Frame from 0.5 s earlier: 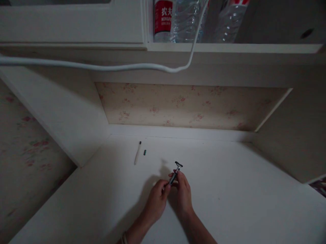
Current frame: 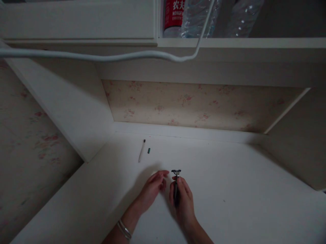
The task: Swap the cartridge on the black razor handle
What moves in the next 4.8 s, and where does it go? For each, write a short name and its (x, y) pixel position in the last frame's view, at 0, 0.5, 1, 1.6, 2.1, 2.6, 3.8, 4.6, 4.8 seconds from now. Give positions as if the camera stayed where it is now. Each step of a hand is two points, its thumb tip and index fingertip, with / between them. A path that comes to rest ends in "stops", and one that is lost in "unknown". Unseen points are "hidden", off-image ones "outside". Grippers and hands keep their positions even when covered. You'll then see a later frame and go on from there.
black razor handle: (176, 190) (169, 199) (169, 200) (173, 188) (178, 163) hidden (176, 154) stops
green and black razor cartridge: (176, 171) (166, 178) (165, 179) (158, 169) (160, 176) (161, 181) (162, 178) (164, 185) (162, 181)
left hand: (163, 175)/(169, 174) (162, 178)/(169, 176) (161, 180)/(169, 177) (156, 173)/(161, 168) (162, 181)/(163, 168) (165, 186)/(164, 172) (166, 180)/(164, 170) (163, 181)/(165, 182) (160, 178)/(161, 178)
right hand: (179, 179)/(173, 181) (169, 187)/(166, 193) (169, 187)/(167, 201) (174, 180)/(167, 182) (176, 159)/(175, 160) unknown

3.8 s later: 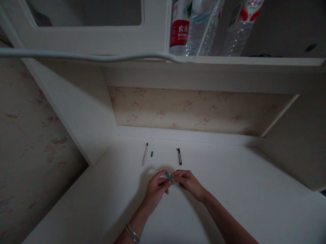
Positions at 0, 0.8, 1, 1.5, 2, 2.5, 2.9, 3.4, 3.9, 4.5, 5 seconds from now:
green and black razor cartridge: (169, 178) (172, 185) (170, 181) (162, 173) (161, 171) stops
white toothbrush: (145, 155) (145, 155) (145, 155) (145, 155) (149, 158) (171, 173) (176, 175) (171, 180) (167, 184) (172, 182) (167, 186)
left hand: (172, 181)/(168, 172) (168, 182)/(170, 183) (166, 179)/(167, 179) (157, 175)/(157, 172) (156, 173)/(157, 170) (159, 172)/(160, 170) stops
right hand: (173, 176)/(171, 180) (173, 182)/(174, 186) (170, 172)/(170, 177) (148, 165)/(147, 159) (150, 164)/(149, 161) (172, 180)/(170, 176) (178, 185)/(176, 176) (175, 190)/(170, 180) (173, 192)/(168, 183) stops

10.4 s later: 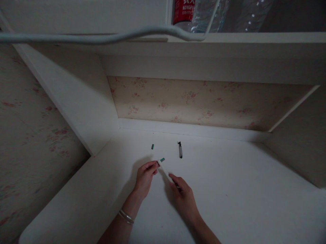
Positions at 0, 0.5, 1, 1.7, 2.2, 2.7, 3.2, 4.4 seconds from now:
white toothbrush: (169, 177) (171, 176) (167, 178) (167, 178) (170, 176) (172, 175) (170, 176) (179, 171)
right hand: (172, 183)/(169, 176) (174, 182)/(170, 175) (172, 184)/(168, 176) (171, 184)/(168, 176) (171, 183)/(169, 175) (173, 182)/(171, 174) (173, 183)/(170, 175) (183, 178)/(182, 170)

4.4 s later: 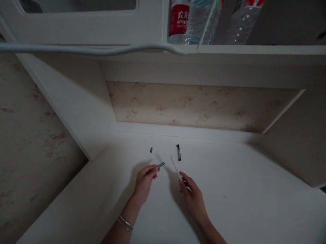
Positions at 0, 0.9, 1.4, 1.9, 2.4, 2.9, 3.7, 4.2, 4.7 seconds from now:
green and black razor cartridge: (161, 165) (164, 167) (166, 168) (170, 175) (183, 172) (224, 159) stops
white toothbrush: (178, 174) (217, 159) stops
left hand: (158, 168)/(158, 166) (159, 169)/(160, 167) (162, 171)/(163, 169) (167, 175)/(168, 174) (167, 173)/(166, 168) (166, 173)/(167, 172) (156, 160)/(157, 161) (152, 153)/(154, 147) (156, 155)/(158, 153)
right hand: (182, 181)/(181, 173) (219, 163)/(215, 159) (201, 161)/(197, 157) (175, 177)/(170, 176) (189, 174)/(186, 174) (226, 162)/(225, 162) (217, 159)/(217, 160) (189, 167)/(187, 167) (178, 153)/(180, 149)

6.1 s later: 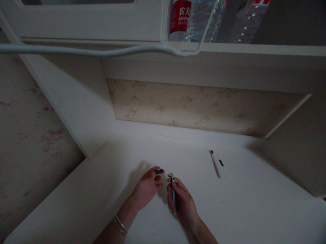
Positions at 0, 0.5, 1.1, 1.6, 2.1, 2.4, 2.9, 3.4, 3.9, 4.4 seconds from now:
black razor handle: (173, 193) (173, 196) (172, 197) (171, 198) (173, 200) (174, 202) (172, 205) (173, 201) (172, 198) (172, 198)
green and black razor cartridge: (159, 171) (163, 175) (166, 178) (165, 179) (164, 184) (164, 184) (163, 187) (166, 181) (166, 180) (166, 183)
left hand: (154, 173)/(158, 168) (158, 177)/(161, 172) (162, 183)/(165, 174) (162, 185)/(166, 178) (161, 189)/(166, 185) (162, 189)/(165, 189) (162, 193)/(165, 190) (162, 186)/(166, 178) (162, 184)/(166, 176) (162, 187)/(166, 179)
right hand: (174, 182)/(169, 182) (175, 183)/(168, 191) (171, 185)/(165, 192) (170, 186)/(165, 195) (171, 187)/(165, 196) (170, 188)/(166, 198) (169, 192)/(164, 204) (170, 187)/(165, 200) (170, 185)/(165, 193) (170, 186)/(165, 195)

